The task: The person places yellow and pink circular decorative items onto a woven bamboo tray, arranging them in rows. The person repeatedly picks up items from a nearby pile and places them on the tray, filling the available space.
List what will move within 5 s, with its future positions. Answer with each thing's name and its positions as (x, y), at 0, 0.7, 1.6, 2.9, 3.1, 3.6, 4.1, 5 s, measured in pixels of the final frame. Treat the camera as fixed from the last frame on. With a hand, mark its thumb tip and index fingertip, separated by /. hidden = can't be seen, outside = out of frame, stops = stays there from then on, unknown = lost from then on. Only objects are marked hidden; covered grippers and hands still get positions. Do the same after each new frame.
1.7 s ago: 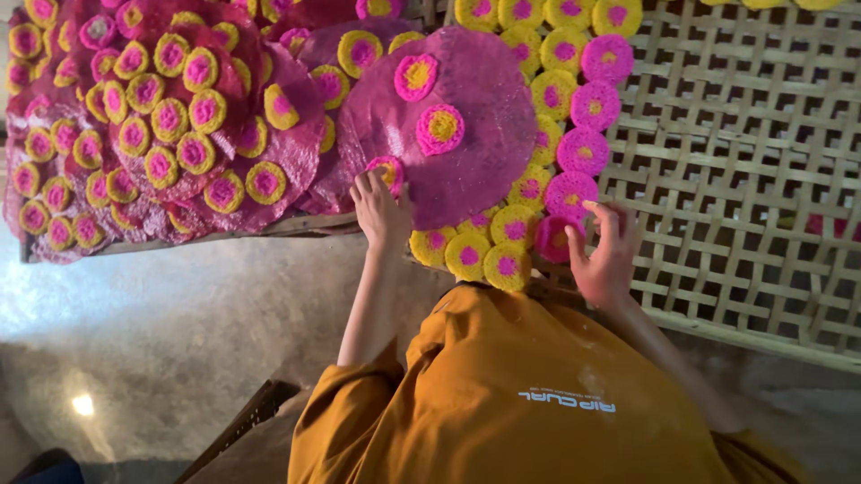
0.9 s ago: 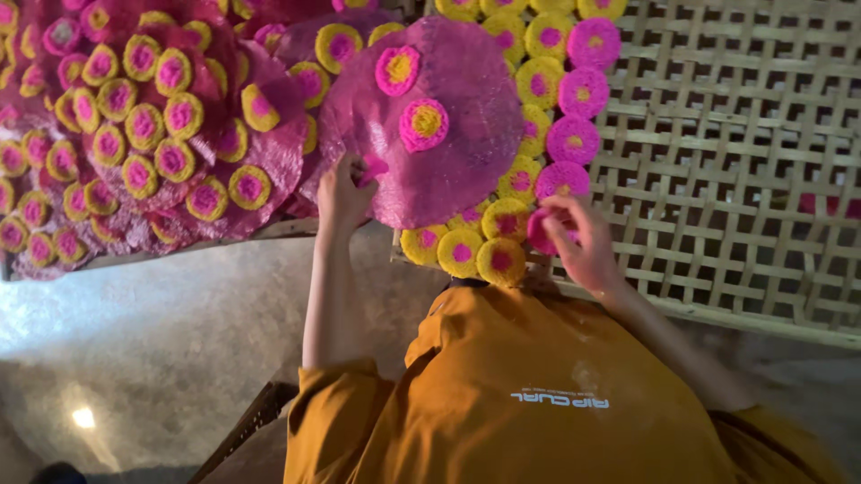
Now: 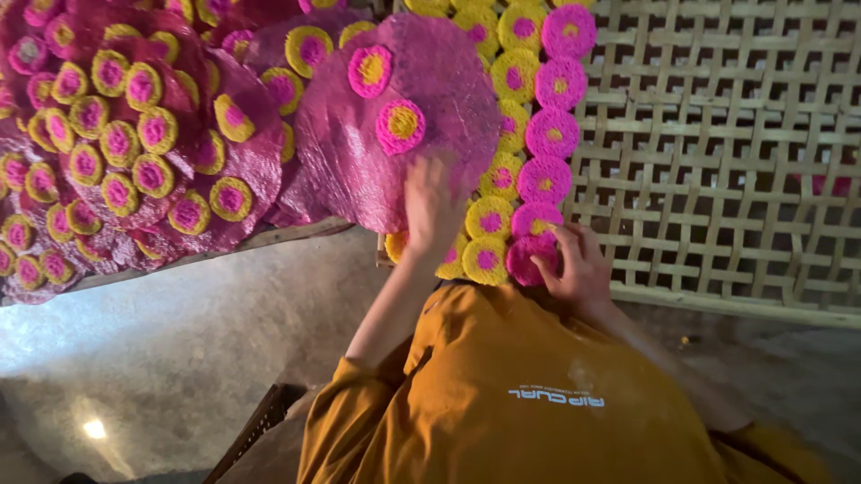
pink disc with yellow center: (531, 259) (491, 256) stops
pink disc with yellow center: (400, 125) (498, 99) outside stops
pink disc with yellow center: (370, 70) (370, 70) (335, 91) outside stops
round pink plastic sheet: (397, 124) (397, 124) (397, 124) (400, 111) (475, 81) outside hidden hidden
left hand: (462, 186)/(448, 156) (466, 121)/(451, 98) (338, 98)/(315, 92) (473, 106)/(465, 88) (518, 144)/(499, 109) (472, 175)/(453, 148) (320, 194)/(291, 179) (289, 209)/(273, 207)
right hand: (537, 254)/(553, 225) (520, 93)/(516, 89) (534, 4)/outside (488, 64)/(490, 77) (530, 36)/(533, 25) outside unknown

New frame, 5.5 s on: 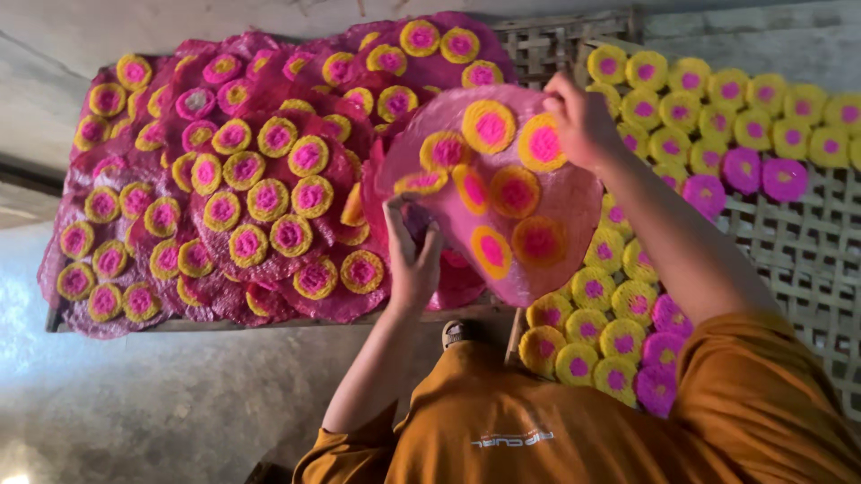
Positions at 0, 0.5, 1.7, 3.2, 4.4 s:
round pink plastic sheet: (487, 188) (613, 251) (697, 252) stops
yellow disc with pink center: (542, 142) (665, 272) (714, 182) (788, 191) (788, 191)
yellow disc with pink center: (488, 126) (646, 215) (630, 214) (780, 234) (780, 234)
yellow disc with pink center: (445, 152) (605, 186) (587, 181) (648, 190) (784, 243)
yellow disc with pink center: (514, 192) (606, 264) (641, 268) stops
yellow disc with pink center: (538, 242) (601, 313) (637, 315) stops
yellow disc with pink center: (490, 251) (545, 274) (573, 272) stops
yellow disc with pink center: (471, 190) (589, 230) (692, 236) stops
yellow disc with pink center: (420, 183) (603, 194) (706, 194) stops
left hand: (433, 229)/(418, 201) (495, 218)/(493, 193) (621, 209)/(615, 200) (629, 195)/(620, 183) (558, 169)/(553, 149)
right hand: (550, 102)/(553, 98) (686, 267)/(700, 255) (719, 178)/(734, 164) (697, 233)/(672, 225) (753, 242)/(745, 234)

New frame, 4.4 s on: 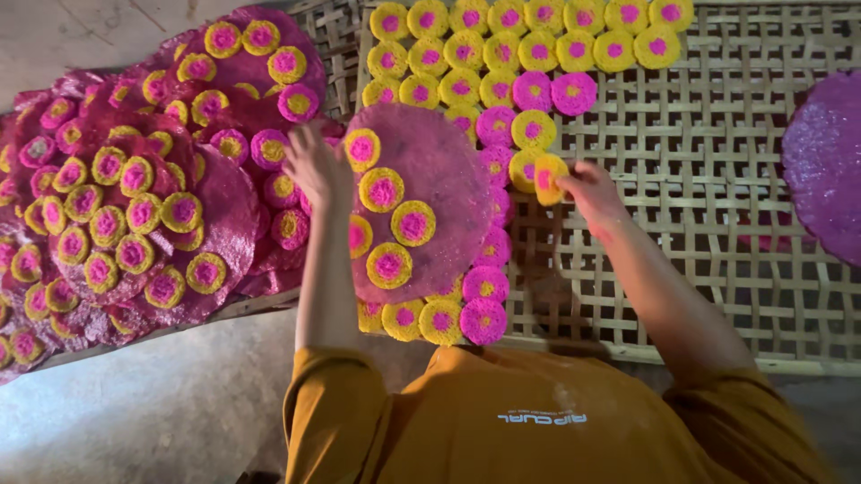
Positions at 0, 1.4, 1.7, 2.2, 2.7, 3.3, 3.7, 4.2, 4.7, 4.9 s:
yellow disc with pink center: (549, 177) (534, 204) stops
yellow disc with pink center: (413, 223) (532, 255) (531, 257) (521, 247) stops
yellow disc with pink center: (389, 265) (399, 265) (408, 274) (520, 293) (513, 285) stops
yellow disc with pink center: (358, 235) (358, 235) (358, 235) (360, 224) (433, 240) (521, 324) (515, 333) (508, 318) stops
yellow disc with pink center: (381, 190) (381, 190) (381, 190) (381, 190) (381, 190) (381, 190) (382, 193) (507, 193) (559, 128) (558, 132)
left hand: (345, 148)/(329, 131) (386, 263)/(386, 237) (418, 278)/(407, 265) (356, 235)/(336, 216) (447, 256)/(430, 227) (510, 335)/(503, 310) (380, 198)/(355, 191) (495, 219)/(476, 199) (359, 166)/(326, 149) (359, 167)/(327, 151)
right hand: (552, 181)/(549, 176) (534, 254)/(540, 233) (527, 262)/(534, 248) (524, 296)/(527, 276) (518, 273)/(503, 262) (527, 328)/(538, 308) (528, 314)/(539, 289) (527, 183)/(511, 184) (561, 131)/(571, 111) (565, 110)/(578, 95)

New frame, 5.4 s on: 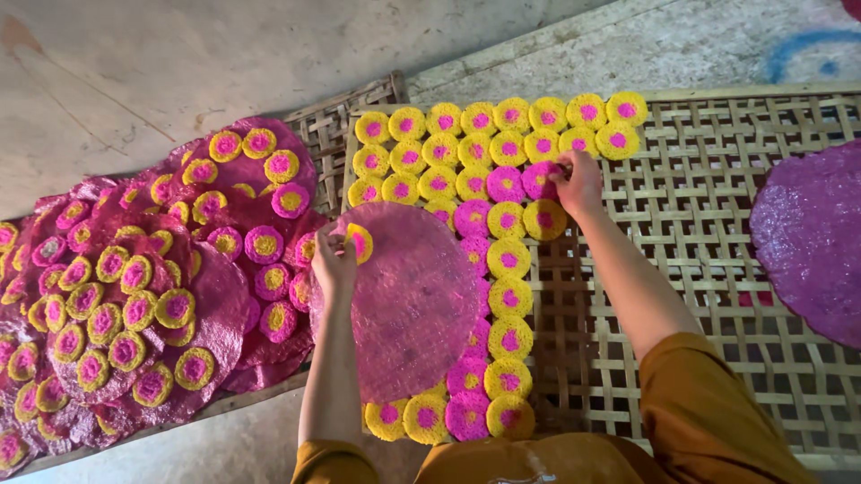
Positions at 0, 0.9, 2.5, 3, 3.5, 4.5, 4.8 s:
round pink plastic sheet: (400, 301) (400, 301) (452, 236) outside hidden hidden hidden
round red plastic sheet: (108, 316) (108, 316) (108, 316) (108, 316) (108, 316) (108, 316) (121, 294)
yellow disc with pink center: (357, 243) (472, 251) hidden (523, 238) stops
left hand: (350, 240)/(336, 225) (482, 247)/(472, 226) (402, 324)/(367, 304) (376, 343)/(342, 324) (295, 346)/(276, 343) (158, 374)/(141, 372) (137, 339)/(114, 339)
right hand: (553, 173)/(563, 165) (561, 193)/(565, 181) (519, 192)/(521, 190) outside unknown

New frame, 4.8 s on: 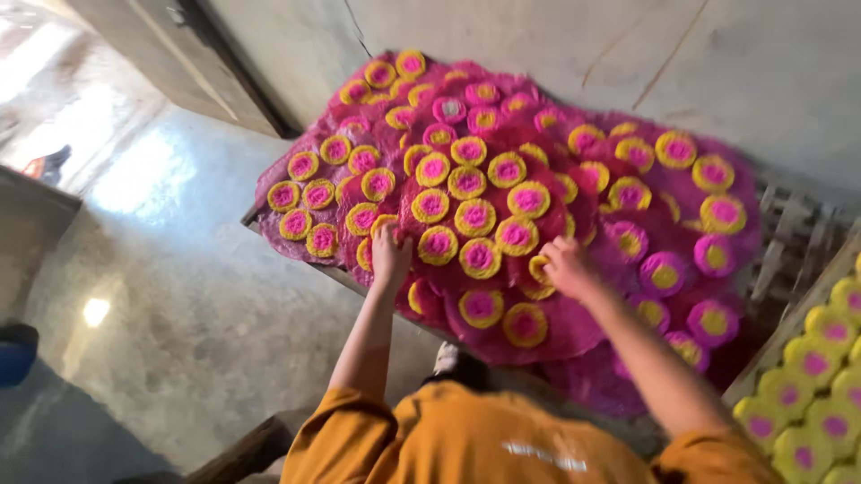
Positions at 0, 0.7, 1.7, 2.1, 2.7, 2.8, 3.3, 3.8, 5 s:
round red plastic sheet: (474, 212) (470, 214) (520, 169) (509, 217) (596, 271) (682, 323) outside outside outside
yellow disc with pink center: (529, 200) (514, 194) (572, 150) (560, 208) (664, 318) (762, 394) outside outside outside
yellow disc with pink center: (517, 235) (511, 228) (571, 184) (558, 243) (608, 346) (689, 415) outside outside outside
yellow disc with pink center: (542, 269) (500, 247) (556, 203) (539, 253) (697, 391) (732, 421) outside hidden outside
yellow disc with pink center: (480, 257) (462, 248) (504, 209) (509, 262) (584, 333) (679, 405) outside outside outside
yellow disc with pink center: (507, 169) (491, 166) (545, 119) (539, 173) (679, 271) (783, 340) outside outside outside
yellow disc with pink center: (468, 151) (455, 151) (502, 100) (500, 151) (653, 219) (749, 280) outside outside outside
yellow disc with pink center: (432, 169) (422, 169) (465, 105) (463, 168) (618, 187) (715, 243) outside outside outside
yellow disc with pink center: (467, 183) (452, 181) (499, 131) (498, 185) (621, 244) (719, 308) outside outside outside
yellow disc with pink center: (430, 206) (420, 202) (461, 141) (460, 206) (588, 204) (691, 258) outside outside outside
yellow disc with pink center: (475, 216) (461, 216) (508, 170) (506, 222) (623, 298) (722, 371) outside outside outside
yellow disc with pink center: (437, 245) (425, 241) (463, 191) (466, 248) (578, 265) (672, 322) outside outside outside
left hand: (410, 237)/(396, 221) (407, 199)/(405, 195) (441, 131)/(440, 125) (438, 200)/(433, 188) (514, 217)/(505, 209) (579, 247)/(570, 237) outside outside outside
right hand: (548, 260)/(542, 244) (554, 211)/(556, 219) (626, 172)/(633, 171) (594, 236)/(602, 230) (679, 270)/(683, 273) (767, 333)/(773, 337) outside outside outside

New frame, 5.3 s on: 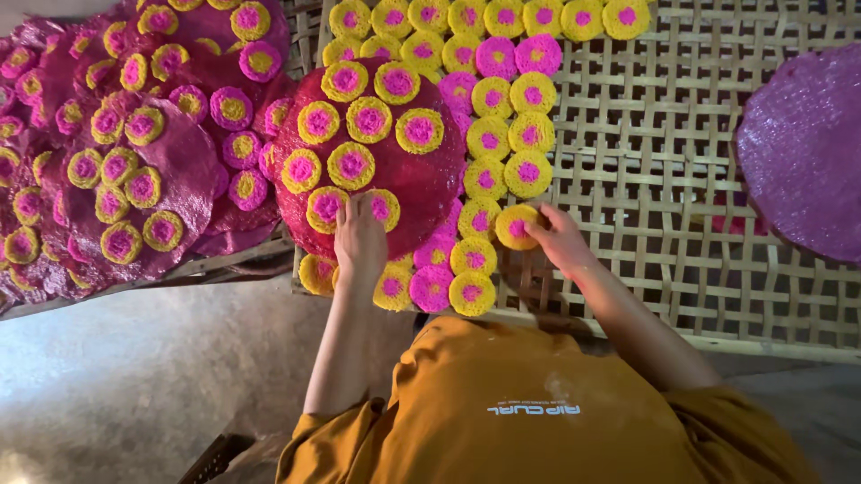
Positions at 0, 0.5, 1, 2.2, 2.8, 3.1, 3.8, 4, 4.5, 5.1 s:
yellow disc with pink center: (518, 227) (534, 211) (526, 206) stops
yellow disc with pink center: (381, 210) (393, 210) (513, 257) (518, 247) stops
yellow disc with pink center: (327, 210) (327, 210) (334, 195) (519, 299) (512, 292) stops
yellow disc with pink center: (420, 130) (420, 130) (420, 130) (420, 130) (423, 125) (428, 119) (563, 54) stops
yellow disc with pink center: (397, 82) (397, 82) (397, 82) (397, 82) (397, 82) (397, 82) (391, 91) (401, 97) (589, 67) (612, 51)
left hand: (382, 220)/(372, 189) (393, 209)/(382, 187) (395, 215)/(375, 187) (500, 299)/(498, 279) (423, 149)/(412, 129) (433, 128)/(418, 114) (382, 92)/(365, 79) (399, 99)/(384, 88) (475, 99)/(463, 82) (340, 91)/(328, 81)
right hand: (527, 223)/(524, 209) (533, 213)/(541, 192) (518, 261)/(513, 247) (527, 306)/(529, 277) (534, 273)/(546, 248) (509, 198)/(504, 185) (564, 65)/(573, 45) (565, 65)/(577, 39) (585, 66)/(583, 58) (614, 45)/(628, 35)

